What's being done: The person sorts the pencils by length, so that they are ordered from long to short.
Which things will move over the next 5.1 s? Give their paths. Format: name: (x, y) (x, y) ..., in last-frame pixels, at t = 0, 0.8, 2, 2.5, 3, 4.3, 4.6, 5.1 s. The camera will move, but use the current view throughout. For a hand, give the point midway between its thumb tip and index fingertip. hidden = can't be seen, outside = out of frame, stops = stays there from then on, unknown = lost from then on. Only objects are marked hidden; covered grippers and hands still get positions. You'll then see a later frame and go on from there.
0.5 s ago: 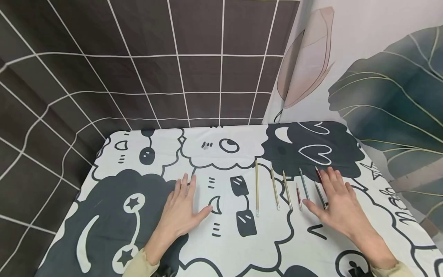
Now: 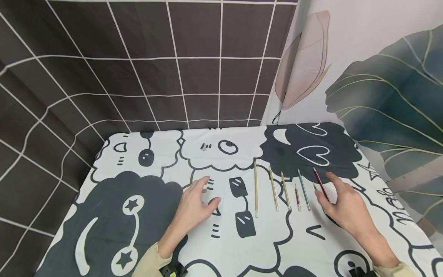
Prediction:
left hand: (216, 188) (229, 185) (248, 184) (255, 185) (258, 185) (260, 189) stops

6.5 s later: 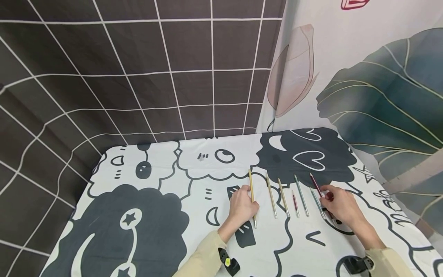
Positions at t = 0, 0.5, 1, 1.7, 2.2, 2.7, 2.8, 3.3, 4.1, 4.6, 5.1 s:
long yellow pencil: (253, 198) (252, 197) (252, 198) (250, 198) (245, 197) (239, 198) (238, 198) (231, 198) (223, 199) (215, 200) (206, 202)
long red pencil: (322, 195) (323, 196) (326, 198) (317, 196) (309, 194) (295, 192) (292, 192) (278, 192) (261, 194) (252, 194) (248, 196)
left hand: (255, 197) (254, 196) (254, 195) (253, 196) (248, 196) (242, 196) (241, 196) (235, 197) (225, 198) (217, 199) (208, 201)
right hand: (325, 196) (327, 198) (330, 197) (322, 193) (312, 190) (299, 189) (295, 189) (281, 188) (264, 189) (255, 190) (252, 193)

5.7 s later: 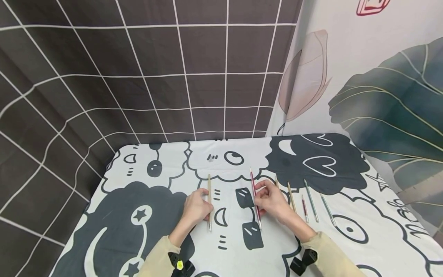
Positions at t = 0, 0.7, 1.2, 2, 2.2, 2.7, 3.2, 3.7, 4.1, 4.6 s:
long red pencil: (255, 199) (247, 202) (239, 203) (227, 203) (224, 203) (220, 202) (218, 203) stops
right hand: (259, 196) (250, 199) (241, 200) (230, 199) (227, 200) (222, 200) (220, 200) stops

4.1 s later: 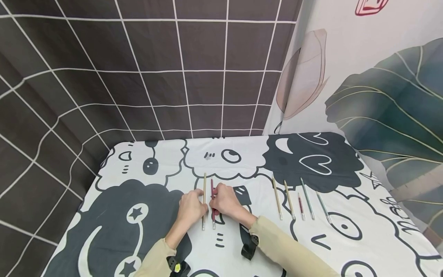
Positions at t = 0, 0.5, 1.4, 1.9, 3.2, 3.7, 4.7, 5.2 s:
long yellow pencil: (204, 201) (204, 201) (205, 202) (205, 202) (213, 203) stops
long red pencil: (213, 203) (212, 202) (213, 204) (215, 204) (233, 206) stops
left hand: (207, 200) (206, 200) (207, 200) (207, 200) (211, 195) (215, 196) (228, 196) (237, 197)
right hand: (217, 200) (216, 198) (216, 199) (215, 199) (223, 196) (231, 194) (245, 195) (250, 195)

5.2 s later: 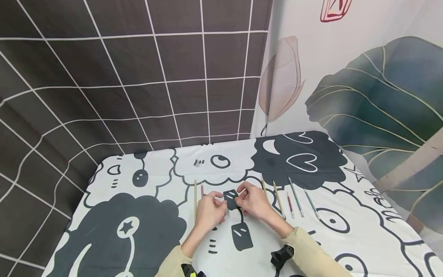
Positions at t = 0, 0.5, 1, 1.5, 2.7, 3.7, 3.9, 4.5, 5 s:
left hand: (227, 201) (234, 201) (242, 200) (248, 199) (265, 199) (271, 198) stops
right hand: (240, 198) (247, 198) (253, 198) (263, 197) (276, 194) (288, 193) (288, 193) (298, 192) (302, 192)

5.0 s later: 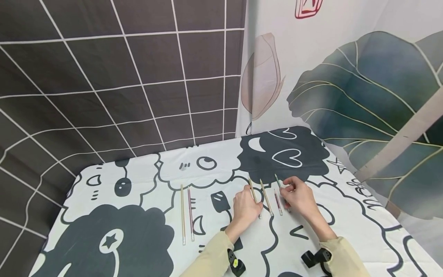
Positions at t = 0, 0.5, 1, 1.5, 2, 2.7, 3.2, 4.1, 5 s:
long green pencil: (281, 189) (281, 189) (282, 193) (283, 192) (282, 192) (282, 192) (282, 193) (278, 195) (271, 197)
left hand: (259, 198) (259, 201) (257, 199) (257, 200) (257, 200) (256, 200) (256, 201) (255, 202) (250, 201)
right hand: (288, 189) (289, 189) (289, 189) (289, 190) (288, 191) (288, 192) (288, 193) (285, 191) (277, 193)

